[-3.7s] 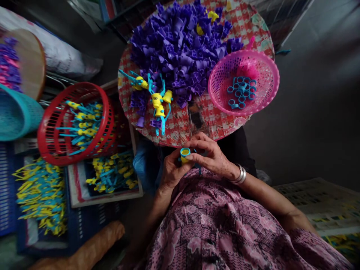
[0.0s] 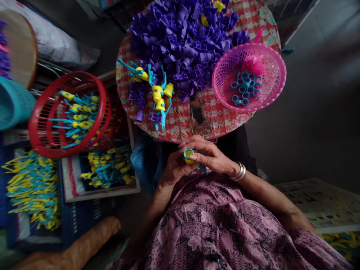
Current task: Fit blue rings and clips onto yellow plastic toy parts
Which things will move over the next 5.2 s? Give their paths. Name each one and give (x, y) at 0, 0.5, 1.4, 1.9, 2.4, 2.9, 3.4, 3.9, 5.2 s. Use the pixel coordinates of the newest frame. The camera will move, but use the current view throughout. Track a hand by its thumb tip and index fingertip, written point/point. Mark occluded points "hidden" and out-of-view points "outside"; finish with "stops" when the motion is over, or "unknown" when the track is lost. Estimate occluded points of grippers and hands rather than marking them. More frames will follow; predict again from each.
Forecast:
yellow toy body with blue limbs: (190, 157) (189, 157) (195, 153) (197, 154) (189, 148) (184, 145) (193, 146) (196, 150) (194, 152)
small blue ring: (188, 153) (186, 154) (195, 147) (197, 148) (207, 132) (203, 137) (199, 141) (196, 144) (195, 148)
left hand: (196, 164)/(195, 156) (194, 165)/(195, 151) (200, 158)/(201, 147) (203, 162)/(200, 148) (196, 151)/(193, 141) (176, 137)/(183, 138) (200, 153)/(194, 142) (205, 154)/(198, 144) (205, 154)/(199, 148)
right hand: (189, 158)/(179, 157) (193, 151)/(182, 143) (204, 141)/(187, 146) (202, 146)/(190, 150) (209, 131)/(202, 128) (202, 137)/(199, 135) (198, 144)/(192, 136) (196, 146)/(190, 141) (196, 150)/(188, 146)

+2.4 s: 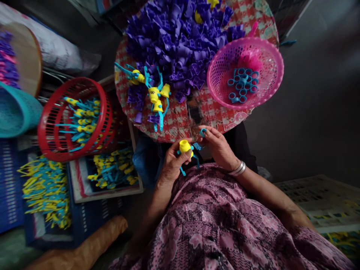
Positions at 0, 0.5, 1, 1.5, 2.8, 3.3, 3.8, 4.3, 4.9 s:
yellow toy body with blue limbs: (186, 149) (181, 145) (189, 147) (192, 150) (190, 153) (187, 153) (188, 156) (189, 155) (188, 162)
small blue ring: (203, 132) (199, 137) (194, 141) (191, 144) (190, 148) (186, 149) (189, 151) (190, 150) (188, 157)
left hand: (192, 151)/(190, 141) (173, 137)/(180, 139) (196, 153)/(191, 142) (202, 154)/(195, 143) (201, 154)/(196, 148) (196, 154)/(191, 149) (201, 160)/(197, 151) (202, 157)/(195, 148) (200, 169)/(198, 157)
right hand: (204, 131)/(198, 128) (198, 136)/(195, 134) (192, 145)/(187, 136) (190, 146)/(185, 141) (190, 150)/(184, 146) (184, 153)/(185, 145) (186, 154)/(181, 153) (188, 152)/(183, 149) (187, 163)/(178, 158)

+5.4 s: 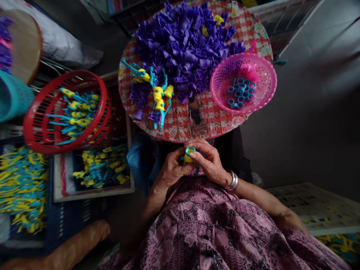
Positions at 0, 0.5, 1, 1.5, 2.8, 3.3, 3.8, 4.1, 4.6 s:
yellow toy body with blue limbs: (189, 156) (190, 160) (191, 161) (199, 168) (202, 168) (195, 162) (191, 154) (188, 145) (193, 126)
small blue ring: (190, 151) (191, 155) (192, 157) (200, 165) hidden (196, 157) (191, 150) (186, 140) hidden
left hand: (200, 164)/(198, 154) (201, 165)/(199, 159) (204, 164)/(199, 162) (207, 168)/(204, 166) (213, 168)/(205, 168) (209, 162)/(203, 163) (206, 155)/(199, 156) (199, 147)/(195, 142) unknown
right hand: (190, 154)/(184, 151) (195, 148)/(181, 152) (194, 137)/(178, 146) (192, 144)/(189, 155) (186, 149)/(184, 151) (197, 127)/(186, 136) (197, 136)/(189, 144) (200, 143)/(196, 136) (189, 116)/(191, 122)

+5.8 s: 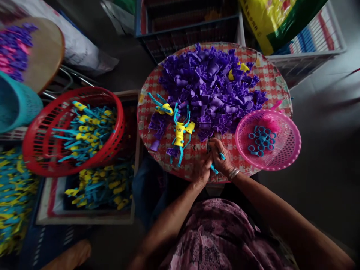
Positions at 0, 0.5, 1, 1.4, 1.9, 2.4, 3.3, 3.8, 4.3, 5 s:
yellow toy body with blue limbs: (214, 159) (210, 154) (202, 185) (207, 191) (207, 197) (207, 197) (208, 171) (212, 162) (216, 162) (40, 157)
small blue ring: hidden hidden (199, 177) (204, 183) (206, 189) (203, 187) hidden hidden hidden hidden
right hand: (213, 147)/(209, 140) (211, 145)/(210, 135) (215, 171)/(216, 157) (215, 169)/(215, 156) (215, 169)/(215, 157) (216, 169)/(215, 158) (207, 175)/(206, 162) (211, 149)/(209, 148) (214, 153)/(209, 145) (212, 176)/(208, 170)

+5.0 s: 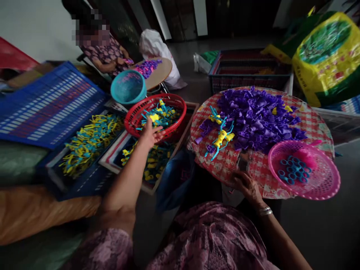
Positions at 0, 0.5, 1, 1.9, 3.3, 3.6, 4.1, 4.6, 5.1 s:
yellow toy body with blue limbs: (218, 143) (218, 143) (220, 144) (231, 155) (242, 194) (241, 185) (244, 187) (247, 191) (249, 189)
small blue ring: hidden hidden hidden hidden hidden (278, 163) (250, 187) stops
left hand: (153, 117)/(158, 124) (215, 143)/(213, 140) (221, 149)/(220, 138) (234, 164)/(230, 148) (253, 209)/(249, 194) (251, 196)/(246, 184) (251, 199)/(248, 183) stops
right hand: (236, 180)/(234, 175) (235, 178)/(233, 174) (235, 178)/(232, 175) (234, 178)/(232, 175) (282, 159)/(282, 163) (277, 167)/(275, 163) (249, 190)/(246, 182) (251, 190)/(247, 182) (258, 192)/(249, 184)

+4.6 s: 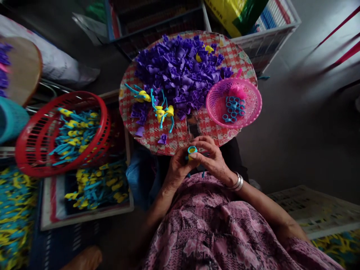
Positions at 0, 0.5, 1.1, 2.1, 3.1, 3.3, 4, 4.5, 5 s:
yellow toy body with blue limbs: (192, 154) (192, 153) (192, 153) (191, 157) (188, 157) (189, 160) (189, 158) (188, 162) (187, 160)
small blue ring: (192, 150) (193, 149) (193, 150) (189, 151) (188, 152) (187, 152) (190, 152) (186, 156) (187, 156)
left hand: (199, 159)/(195, 148) (200, 158)/(194, 148) (199, 157)/(193, 149) (194, 164)/(193, 149) (196, 162)/(192, 150) (191, 165)/(194, 155) (192, 164)/(192, 152) (188, 167)/(188, 159) (188, 167)/(186, 155)
right hand: (190, 154)/(188, 147) (193, 152)/(189, 148) (192, 153)/(190, 149) (189, 151)/(182, 155) (186, 155)/(180, 154) (194, 145)/(177, 151) (189, 155)/(179, 158) (189, 157)/(174, 157) (186, 159)/(180, 157)

